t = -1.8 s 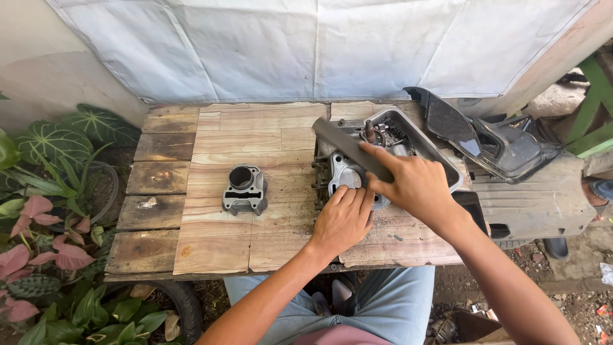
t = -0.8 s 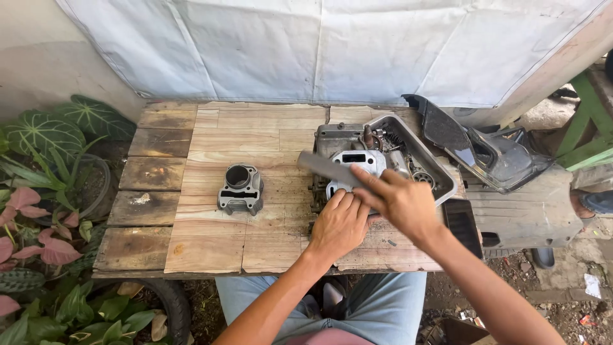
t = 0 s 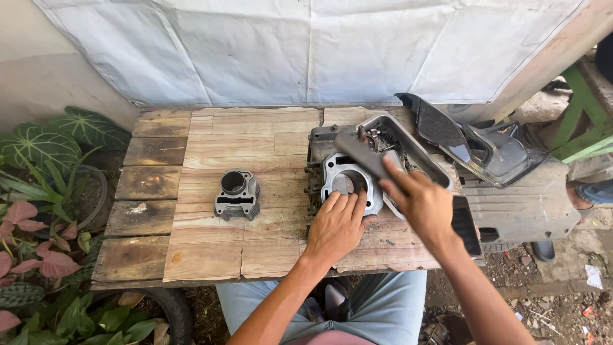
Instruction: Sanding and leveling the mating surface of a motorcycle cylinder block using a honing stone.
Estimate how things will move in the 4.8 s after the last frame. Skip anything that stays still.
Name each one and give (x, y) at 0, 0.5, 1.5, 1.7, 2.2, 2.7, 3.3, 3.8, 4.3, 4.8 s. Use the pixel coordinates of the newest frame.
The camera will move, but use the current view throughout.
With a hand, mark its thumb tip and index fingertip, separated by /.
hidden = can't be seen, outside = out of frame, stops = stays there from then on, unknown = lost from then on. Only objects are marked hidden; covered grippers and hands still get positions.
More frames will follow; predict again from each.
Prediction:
long dark grey honing stone: (374, 163) (355, 159) (350, 162) (340, 155) (349, 159) (334, 159) (357, 174) (350, 170) stops
left hand: (373, 214)/(362, 190) (370, 213)/(361, 191) (375, 215)/(363, 195) (375, 215)/(363, 196) (378, 214)/(362, 193) (375, 219)/(361, 205) (374, 214)/(363, 195) (368, 211)/(361, 196) (366, 211)/(359, 202) (364, 211)/(360, 196)
right hand: (383, 181)/(383, 162) (366, 181)/(367, 157) (359, 176)/(363, 169) (340, 162)/(342, 155) (364, 180)/(358, 155) (350, 186)/(349, 161) (373, 208)/(369, 187) (369, 204)/(362, 185) (359, 199)/(355, 177) (360, 196)/(356, 178)

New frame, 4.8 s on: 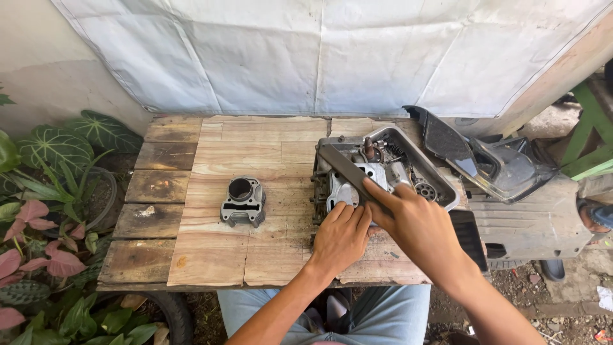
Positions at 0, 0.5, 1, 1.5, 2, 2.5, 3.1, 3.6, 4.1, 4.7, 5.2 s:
long dark grey honing stone: (357, 179) (358, 175) (355, 176) (358, 182) (365, 185) (366, 181) (347, 169) (345, 166) (353, 177) (357, 200) (370, 194)
left hand: (373, 222)/(368, 207) (378, 223)/(368, 207) (379, 225)/(369, 208) (378, 227)/(367, 212) (377, 226)/(367, 206) (378, 227)/(367, 204) (351, 202)/(339, 186) (345, 208)/(328, 172) (352, 207)/(328, 174) (344, 209)/(324, 172) (349, 207)/(328, 170)
right hand: (369, 208)/(365, 190) (369, 208)/(367, 190) (368, 201)/(363, 184) (371, 205)/(364, 188) (384, 210)/(375, 194) (382, 203)/(372, 187) (352, 184)/(349, 171) (354, 186)/(350, 170) (374, 213)/(373, 183) (368, 239)/(369, 213) (377, 226)/(377, 204)

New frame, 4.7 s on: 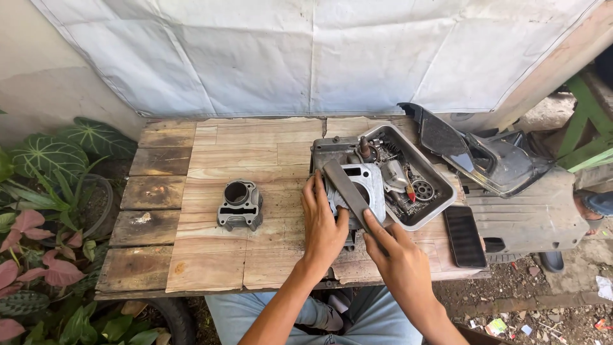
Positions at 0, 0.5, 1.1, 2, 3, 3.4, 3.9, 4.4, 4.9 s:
long dark grey honing stone: (354, 200) (367, 195) (341, 193) (366, 192) (360, 184) (363, 184) (356, 176) (353, 176) (362, 182)
left hand: (341, 210)/(321, 173) (347, 208)/(325, 171) (339, 208)/(325, 175) (342, 208)/(330, 175) (344, 211)/(328, 171) (341, 211)/(323, 171) (338, 210)/(325, 172) (341, 208)/(328, 171) (339, 207)/(334, 166)
right hand: (366, 239)/(367, 213) (374, 227)/(374, 204) (350, 225)/(347, 203) (377, 224)/(382, 194) (364, 219)/(370, 193) (364, 218)/(372, 195) (352, 206)/(365, 186) (353, 206)/(363, 185) (357, 211)/(366, 191)

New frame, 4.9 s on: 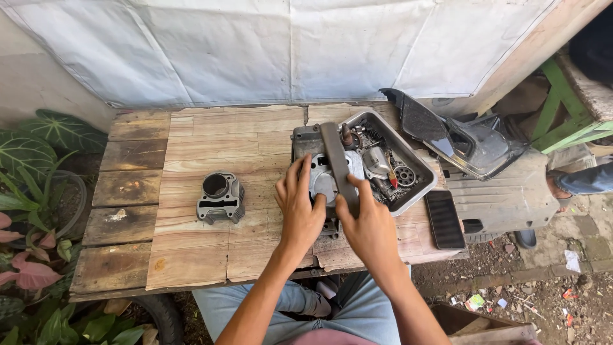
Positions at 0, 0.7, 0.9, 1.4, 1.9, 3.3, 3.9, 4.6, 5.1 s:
long dark grey honing stone: (341, 170) (345, 179) (343, 180) (329, 159) (329, 158) (320, 139) (318, 150) (316, 159) (332, 135)
left hand: (320, 197)/(312, 155) (318, 190)/(310, 156) (318, 191)/(309, 155) (320, 193)/(312, 158) (319, 189)/(309, 156) (322, 180)/(296, 165) (323, 191)/(285, 172) (329, 193)/(288, 178) (321, 196)/(301, 171)
right hand: (337, 200)/(346, 179) (341, 212)/(350, 191) (343, 211)/(351, 192) (327, 180)/(335, 163) (338, 184)/(341, 164) (331, 138)/(338, 126) (317, 138)/(330, 136) (316, 149)/(330, 142) (335, 124)/(345, 118)

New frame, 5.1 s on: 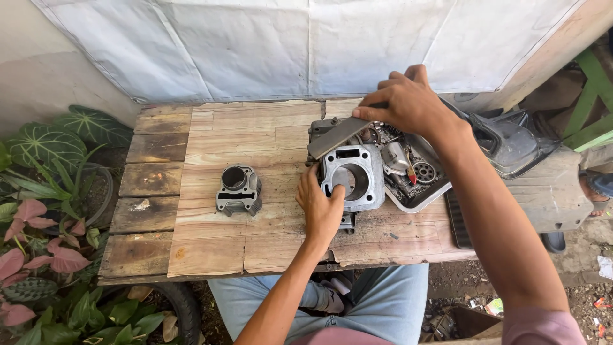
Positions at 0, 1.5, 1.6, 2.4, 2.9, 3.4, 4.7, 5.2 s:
long dark grey honing stone: (352, 127) (331, 143) (339, 137) (344, 137) (365, 118) (342, 143) (388, 145) (372, 141)
right hand: (356, 116)/(367, 111) (332, 134)/(341, 129) (342, 125)/(351, 124) (346, 126)/(355, 126) (374, 110)/(389, 110) (350, 122)/(369, 130) (398, 136)/(412, 150) (379, 126)/(392, 132)

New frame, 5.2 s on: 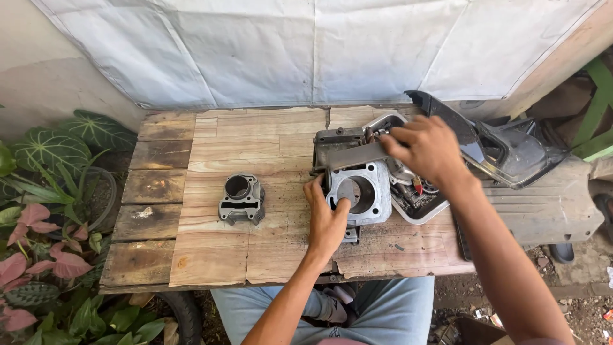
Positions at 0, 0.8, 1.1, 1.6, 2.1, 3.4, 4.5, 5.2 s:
long dark grey honing stone: (374, 152) (334, 158) (333, 161) (360, 155) (346, 163) (362, 192) (380, 178) (364, 175)
left hand: (346, 204)/(327, 176) (347, 206)/(322, 175) (346, 206)/(321, 174) (346, 200)/(321, 173) (348, 201)/(330, 164) (353, 194)/(325, 169) (350, 261)/(345, 227) (350, 265)/(346, 230)
right hand: (382, 138)/(394, 143) (336, 146)/(348, 138) (334, 149)/(342, 138) (377, 176)/(387, 148) (349, 194)/(347, 160) (375, 224)/(369, 186) (387, 212)/(394, 175) (376, 195)/(380, 159)

